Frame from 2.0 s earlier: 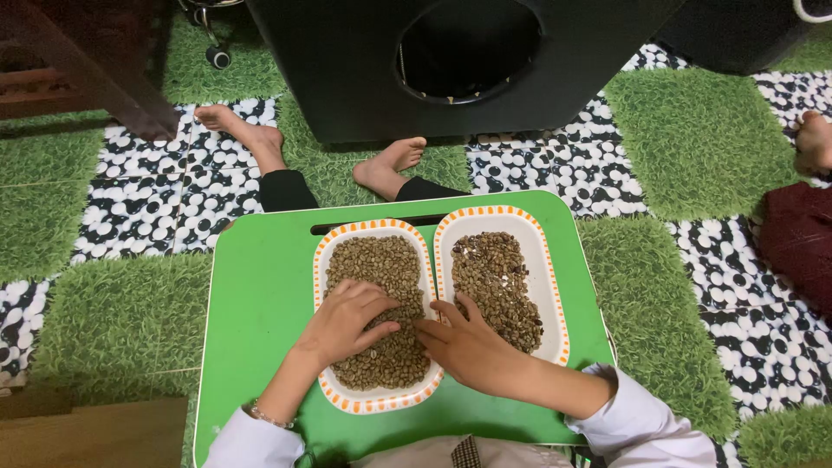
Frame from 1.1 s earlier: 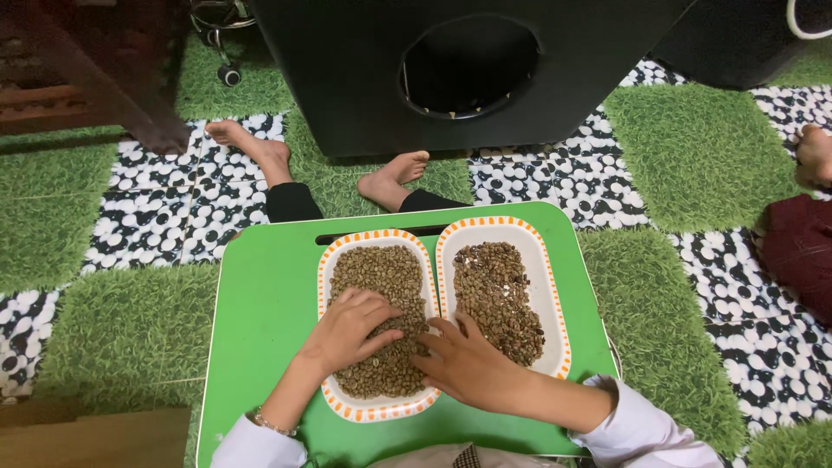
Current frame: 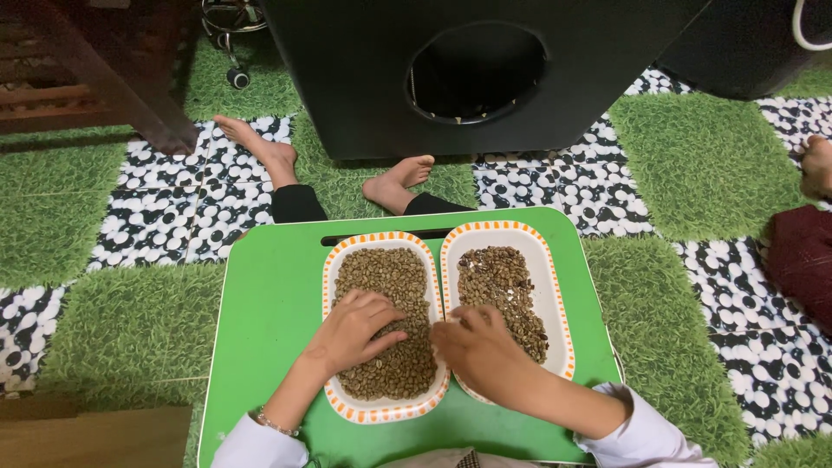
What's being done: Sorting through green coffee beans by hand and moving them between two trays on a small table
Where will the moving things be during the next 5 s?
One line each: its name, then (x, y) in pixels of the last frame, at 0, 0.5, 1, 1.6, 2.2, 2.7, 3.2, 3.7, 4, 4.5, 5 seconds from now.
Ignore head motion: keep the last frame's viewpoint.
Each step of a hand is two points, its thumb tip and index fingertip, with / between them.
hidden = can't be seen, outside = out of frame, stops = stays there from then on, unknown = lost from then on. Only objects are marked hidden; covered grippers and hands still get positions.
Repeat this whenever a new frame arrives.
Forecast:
right hand: (453, 357)/(436, 347) (428, 388)/(422, 366) (436, 375)/(421, 356) (473, 334)/(454, 329) (422, 398)/(419, 360) (453, 367)/(424, 361) (465, 344)/(472, 352) (430, 381)/(425, 368) (446, 365)/(427, 360) (437, 369)/(433, 376) (488, 332)/(468, 327)

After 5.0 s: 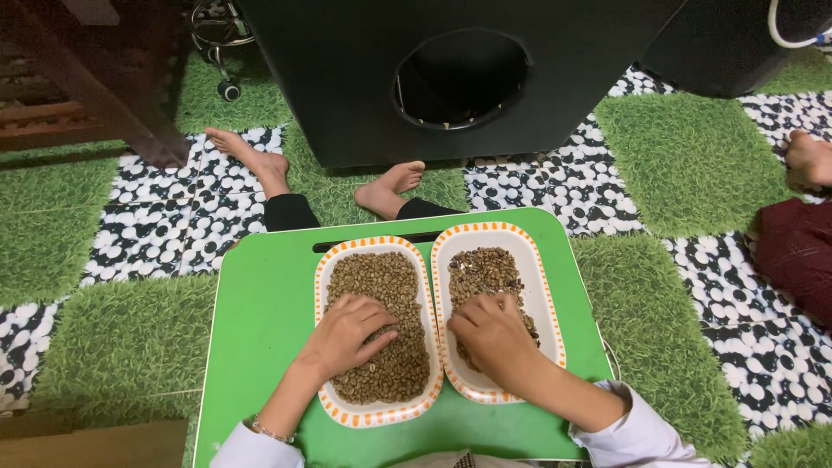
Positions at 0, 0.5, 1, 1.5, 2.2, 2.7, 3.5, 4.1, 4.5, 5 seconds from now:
left hand: (396, 335)/(397, 323) (396, 335)/(396, 323) (396, 337)/(397, 324) (396, 334)/(392, 326) (410, 366)/(408, 363) (409, 343)/(408, 338) (411, 340)/(398, 338) (411, 375)/(408, 372) (420, 372)/(405, 339) (406, 332)/(403, 325)
right hand: (479, 332)/(458, 328) (423, 377)/(425, 358) (426, 359)/(427, 361) (432, 354)/(427, 331) (419, 369)/(415, 363) (458, 335)/(468, 329) (428, 363)/(430, 345) (420, 376)/(409, 372) (426, 365)/(423, 353) (451, 337)/(469, 349)

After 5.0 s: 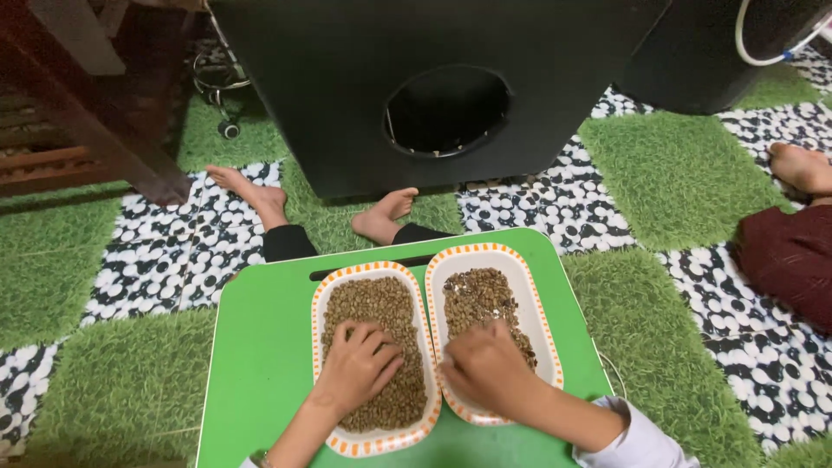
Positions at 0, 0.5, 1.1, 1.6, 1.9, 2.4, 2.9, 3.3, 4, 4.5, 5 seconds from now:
left hand: (402, 357)/(399, 351) (401, 358)/(401, 355) (399, 357)/(400, 356) (406, 370)/(404, 366) (403, 382)/(405, 377) (402, 374)/(402, 370) (397, 370)/(409, 369) (406, 363)/(404, 362) (400, 354)/(393, 361) (407, 370)/(397, 366) (402, 369)/(398, 366)
right hand: (447, 360)/(465, 372) (421, 408)/(413, 383) (439, 390)/(409, 385) (439, 393)/(400, 377) (434, 395)/(407, 391) (431, 391)/(403, 382) (428, 389)/(406, 377) (441, 366)/(435, 360) (424, 408)/(420, 394) (427, 402)/(415, 389) (436, 404)/(413, 387)

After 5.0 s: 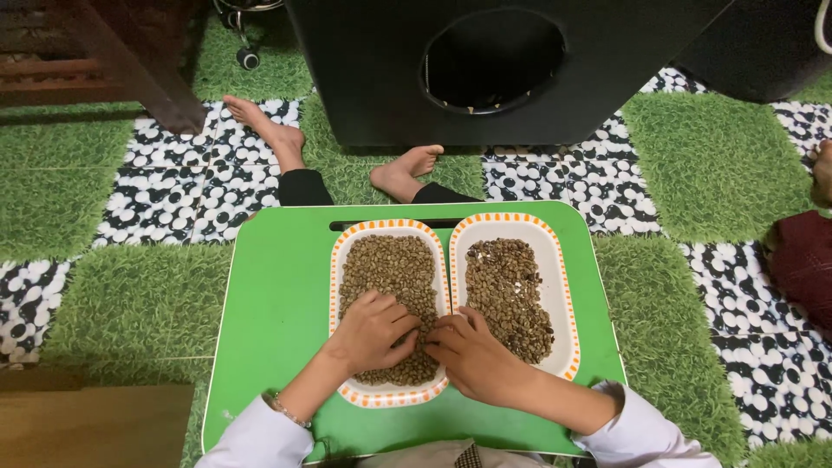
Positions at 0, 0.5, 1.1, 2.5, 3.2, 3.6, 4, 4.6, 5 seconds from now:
left hand: (417, 329)/(413, 326) (418, 331)/(415, 325) (427, 333)/(418, 330) (423, 342)/(423, 336) (413, 353)/(419, 347) (425, 347)/(416, 342) (413, 331)/(417, 323) (411, 333)/(418, 332) (405, 330)/(421, 327)
right hand: (447, 367)/(426, 348) (477, 327)/(480, 317) (436, 347)/(449, 353) (471, 333)/(472, 331) (431, 365)/(418, 343) (445, 351)/(439, 349) (432, 358)/(434, 332) (480, 347)/(475, 329) (429, 355)/(436, 349)

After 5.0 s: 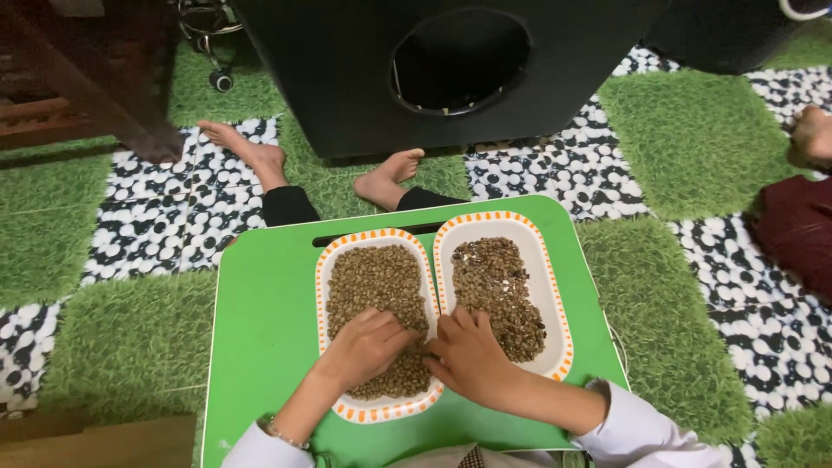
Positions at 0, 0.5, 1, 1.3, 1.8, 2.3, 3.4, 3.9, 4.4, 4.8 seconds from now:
right hand: (424, 361)/(431, 354) (474, 323)/(465, 318) (422, 361)/(432, 355) (418, 363)/(428, 354) (467, 323)/(474, 324) (421, 365)/(433, 364) (421, 359)/(430, 357) (423, 362)/(434, 358) (443, 351)/(438, 353) (443, 340)/(467, 321)

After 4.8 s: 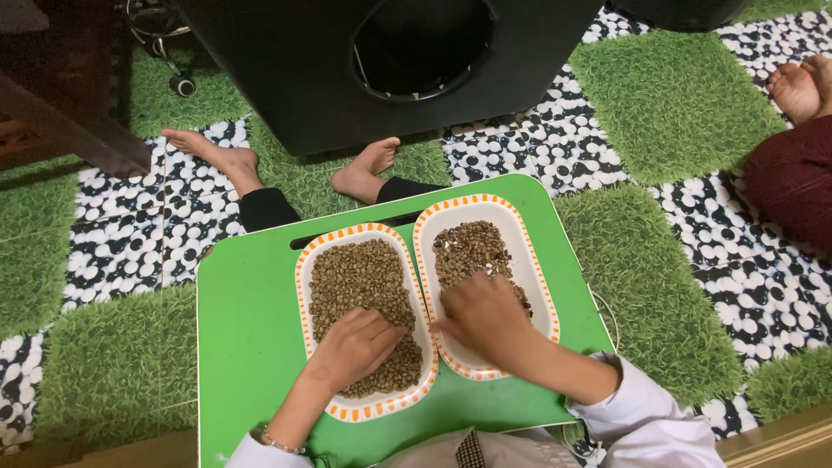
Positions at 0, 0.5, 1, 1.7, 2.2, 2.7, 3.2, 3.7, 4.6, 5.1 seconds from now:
right hand: (430, 328)/(452, 307) (409, 354)/(422, 346) (405, 342)/(419, 339) (460, 316)/(466, 317) (409, 364)/(425, 350) (413, 347)/(417, 341) (420, 342)/(421, 322) (406, 349)/(417, 340) (439, 323)/(438, 316) (406, 350)/(418, 346)

